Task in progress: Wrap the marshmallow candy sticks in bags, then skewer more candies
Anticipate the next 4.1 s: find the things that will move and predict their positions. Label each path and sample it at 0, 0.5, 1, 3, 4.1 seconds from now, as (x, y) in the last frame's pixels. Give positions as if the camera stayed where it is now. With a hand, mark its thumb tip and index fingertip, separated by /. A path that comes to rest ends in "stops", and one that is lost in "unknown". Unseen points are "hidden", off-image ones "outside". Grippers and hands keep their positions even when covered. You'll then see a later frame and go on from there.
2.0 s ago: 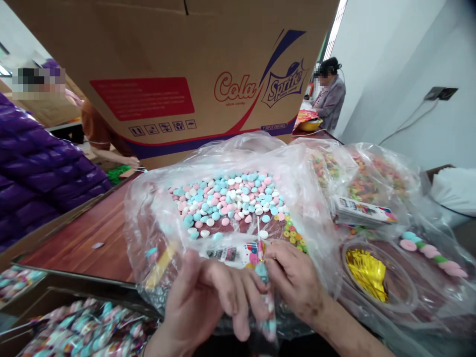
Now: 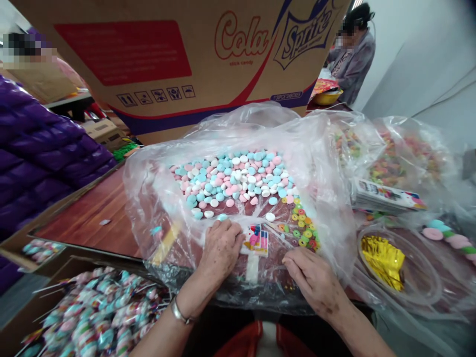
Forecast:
pink, green and blue marshmallow skewer: (454, 239) (454, 239) (454, 239) outside (337, 252)
clear printed candy bag: (242, 238) (263, 235) (286, 247) hidden (280, 255)
left hand: (241, 234)/(241, 239) (266, 242)/(264, 250) (279, 243)/(276, 251) unknown
right hand: (288, 260)/(283, 266) (283, 253)/(281, 237) (294, 244)/(292, 249) outside (409, 274)/(388, 263)

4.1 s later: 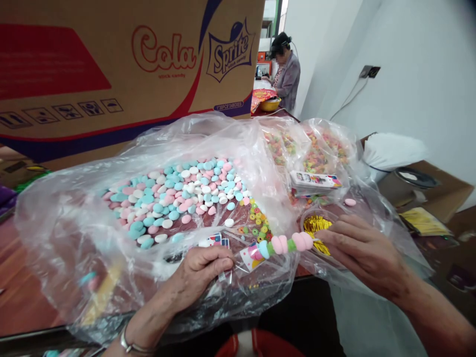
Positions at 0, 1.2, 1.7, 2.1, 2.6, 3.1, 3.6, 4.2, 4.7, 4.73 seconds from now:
pink, green and blue marshmallow skewer: (281, 245) (256, 274) (256, 271) (252, 291) (252, 297) (249, 302) (235, 282) (215, 255) (212, 247) (213, 247)
clear printed candy bag: (227, 266) hidden (215, 314) (209, 340) outside (224, 332) (209, 285) (192, 230) (202, 231) (203, 231)
right hand: (328, 246)/(316, 242) (295, 257)/(295, 266) (295, 257)/(296, 265) (287, 279)/(289, 287) (289, 270)/(289, 278) (282, 284)/(292, 296) (269, 273)/(268, 285) (253, 278)/(254, 293) (248, 278)/(241, 279) (247, 276)/(241, 278)

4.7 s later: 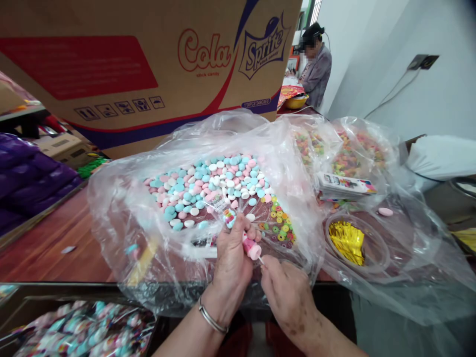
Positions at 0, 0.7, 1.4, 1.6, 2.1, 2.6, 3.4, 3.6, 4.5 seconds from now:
clear printed candy bag: (231, 219) (228, 228) (234, 216) (235, 217) (232, 225) (233, 227) (231, 226) (235, 229) (230, 228)
left hand: (245, 213)/(245, 224) (228, 202)/(227, 210) (237, 206)/(241, 210) (223, 203)/(232, 203) (233, 206)/(236, 214) (229, 208)/(239, 208) (244, 213)/(246, 225) (251, 217)/(247, 228) (236, 210)/(236, 216)
right hand: (269, 267)/(262, 268) (265, 261)/(260, 272) (261, 250)/(257, 261) (264, 251)/(264, 263) (265, 253)/(262, 261) (261, 253)/(260, 267) (266, 253)/(259, 247) (265, 248)/(254, 243) (265, 267)/(264, 277)

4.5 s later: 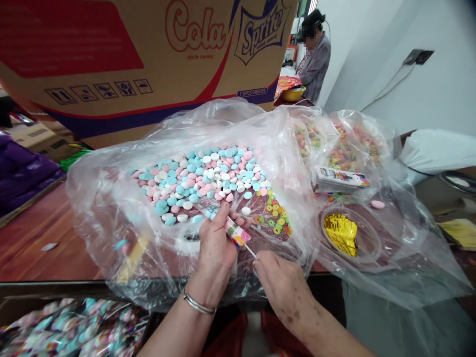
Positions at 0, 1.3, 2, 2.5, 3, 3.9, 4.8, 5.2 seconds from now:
pink, green and blue marshmallow skewer: (230, 227) (254, 215) (226, 283) hidden hidden (272, 257) (279, 267) (273, 263)
clear printed candy bag: (225, 222) (252, 209) (218, 288) hidden hidden (270, 263) (278, 273) (270, 270)
left hand: (231, 204)/(231, 210) (272, 237)/(278, 239) (261, 266)/(269, 265) (255, 268)/(268, 268) unknown
right hand: (261, 261)/(260, 270) (260, 240)/(252, 232) (255, 261)/(254, 267) (274, 264)/(282, 278) (288, 270)/(290, 272) (348, 228)/(344, 233) (296, 237)/(300, 256) (290, 255)/(281, 246)

